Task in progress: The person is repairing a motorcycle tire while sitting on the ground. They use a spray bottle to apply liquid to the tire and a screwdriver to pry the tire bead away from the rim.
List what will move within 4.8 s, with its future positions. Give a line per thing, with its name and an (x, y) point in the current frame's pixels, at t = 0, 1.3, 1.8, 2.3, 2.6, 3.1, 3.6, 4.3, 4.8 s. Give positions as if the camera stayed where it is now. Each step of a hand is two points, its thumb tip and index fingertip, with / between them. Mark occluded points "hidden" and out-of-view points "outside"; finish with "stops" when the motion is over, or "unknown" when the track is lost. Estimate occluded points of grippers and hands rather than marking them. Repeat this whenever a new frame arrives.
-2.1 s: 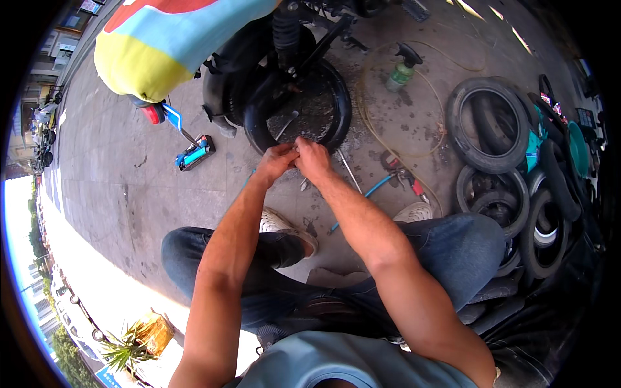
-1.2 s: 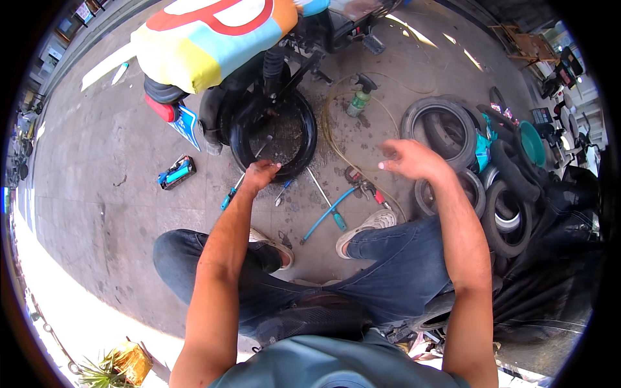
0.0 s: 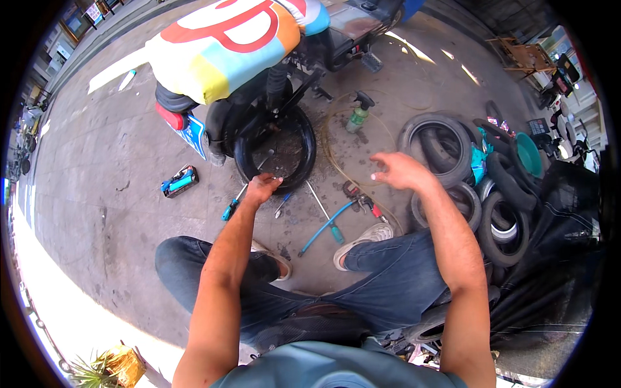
right hand: (375, 178)/(373, 159) (373, 181)/(371, 161) (372, 181)/(370, 161) (366, 185)/(362, 150) (347, 189)/(342, 151) (319, 163)/(318, 131) (324, 156)/(318, 130) (320, 153)/(316, 128) (319, 151)/(315, 128)

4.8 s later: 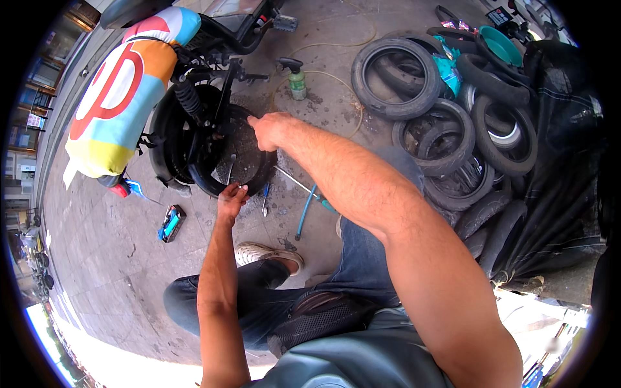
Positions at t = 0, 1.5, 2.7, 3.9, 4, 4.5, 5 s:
left hand: (246, 186)/(239, 183) (244, 197)/(238, 193) (252, 197)/(243, 191) (252, 191)/(245, 185) (251, 190)/(245, 184) (252, 189)/(246, 184) (253, 194)/(252, 200)
right hand: (265, 138)/(254, 117) (253, 125)/(243, 112) (266, 143)/(266, 139) (261, 197)/(254, 186) (261, 196)/(255, 186) (260, 188)/(259, 187) (257, 192)/(246, 182)

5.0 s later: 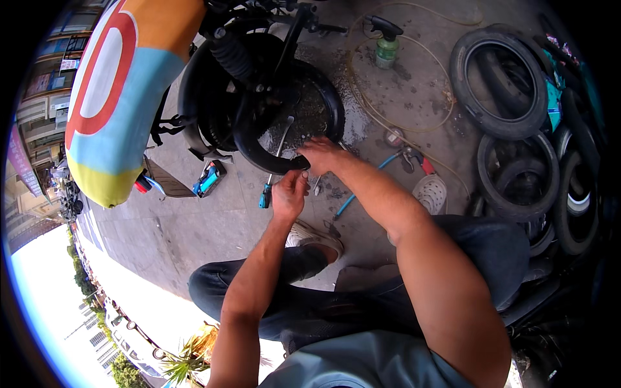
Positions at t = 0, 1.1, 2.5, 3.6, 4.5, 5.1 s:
black rubber inner tube: (289, 118) (288, 116) (283, 109) (273, 113) (272, 110) (264, 115)
left hand: (306, 174)/(304, 178) (269, 154)/(271, 152) (264, 143)/(251, 140) (237, 140)/(242, 137) (241, 127)/(243, 131) (244, 131)/(246, 131)
right hand: (311, 165)/(300, 150) (295, 57)/(296, 52) (276, 44)/(274, 36) (276, 51)/(273, 43) (276, 53)/(268, 43) (247, 111)/(242, 110)

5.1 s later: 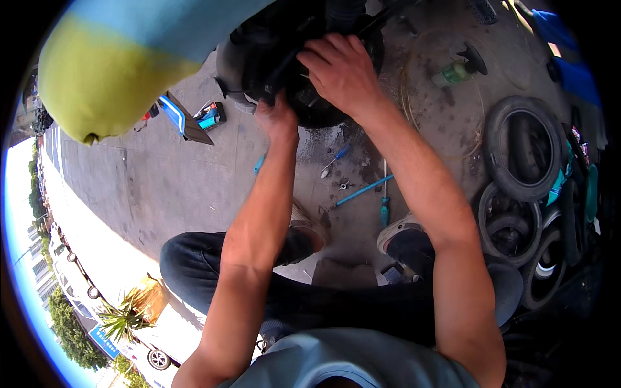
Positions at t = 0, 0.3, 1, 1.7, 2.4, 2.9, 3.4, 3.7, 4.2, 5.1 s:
black rubber inner tube: (318, 76) (320, 75) (312, 82) (324, 67) (331, 62) (330, 63) (337, 61) (332, 67) (310, 85) (317, 83)
left hand: (281, 83)/(279, 83) (289, 84)/(278, 82) (279, 107)/(269, 108) (293, 108)/(278, 99) (338, 73)/(320, 46) (322, 54)/(312, 39) (337, 57)/(326, 39) (302, 120)/(285, 117) (271, 122)/(263, 121) (281, 102)/(270, 100)
right hand: (311, 64)/(307, 60) (299, 60)/(292, 54) (339, 53)/(337, 45) (348, 20)/(342, 8) (348, 17)/(344, 10) (345, 21)/outside (355, 7)/(349, 1) (365, 7)/(365, 8) (351, 22)/(351, 22) (364, 12)/(365, 13)

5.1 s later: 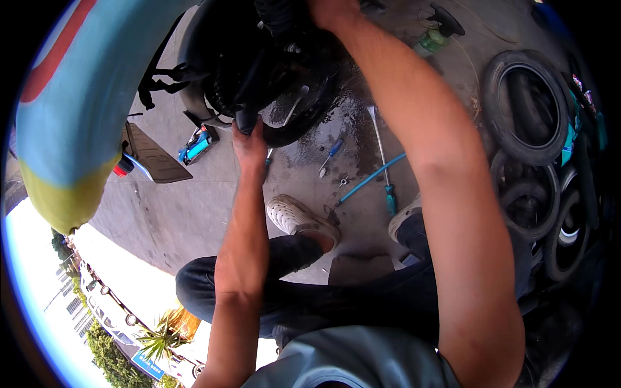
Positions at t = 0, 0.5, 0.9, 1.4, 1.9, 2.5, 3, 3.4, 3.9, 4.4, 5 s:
black rubber inner tube: (286, 89) (287, 98) (275, 110) (274, 120) (281, 118) (283, 109) (279, 112) (281, 130) (281, 134) stops
tire inflator with gauge and blue hose: (392, 163) (392, 163) (392, 163) (392, 163) (392, 163) (392, 163) (392, 163) (392, 163) (413, 150) (386, 159) (386, 140)
left hand: (257, 117)/(247, 117) (268, 136)/(261, 134) (263, 141)/(250, 144) (251, 151)/(249, 148) (249, 132)/(245, 130) (261, 140)/(262, 140) (250, 141)/(249, 144) (253, 169)/(265, 168) (255, 166)/(266, 159) (253, 164)/(263, 157) (270, 167)/(271, 160)
right hand: (313, 4)/(315, 5) (295, 17)/(297, 14) (293, 24)/(289, 19) (283, 32)/(282, 22) (290, 23)/(289, 22) (297, 32)/(296, 23) (300, 32)/(303, 22) (366, 82)/(364, 79) (339, 197)/(332, 190) (352, 140)/(360, 150) (339, 75)/(334, 73)

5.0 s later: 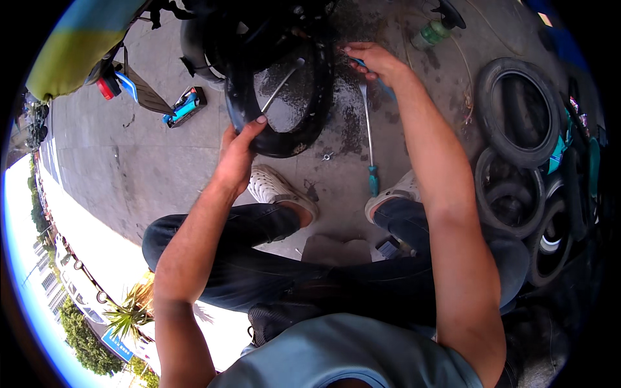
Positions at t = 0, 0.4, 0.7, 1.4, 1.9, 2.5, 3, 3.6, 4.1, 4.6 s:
tire inflator with gauge and blue hose: (390, 92) (409, 96) (404, 95) (377, 88) (363, 92) (389, 104) stops
left hand: (262, 120)/(263, 117) (273, 122)/(268, 118) (278, 124)/(270, 117) (285, 126)/(277, 119) (288, 128)/(281, 118) (283, 117)/(277, 108) (285, 115)/(277, 107) (286, 121)/(273, 111) (277, 116)/(265, 113) (253, 98)/(257, 105)
right hand: (344, 49)/(339, 48) (332, 52)/(334, 45) (330, 53)/(332, 48) (323, 47)/(325, 51) (333, 43)/(332, 46) (406, 124)/(425, 108) (410, 129)/(427, 105) (411, 128)/(428, 104) (408, 116)/(431, 99) (445, 13)/(467, 13)

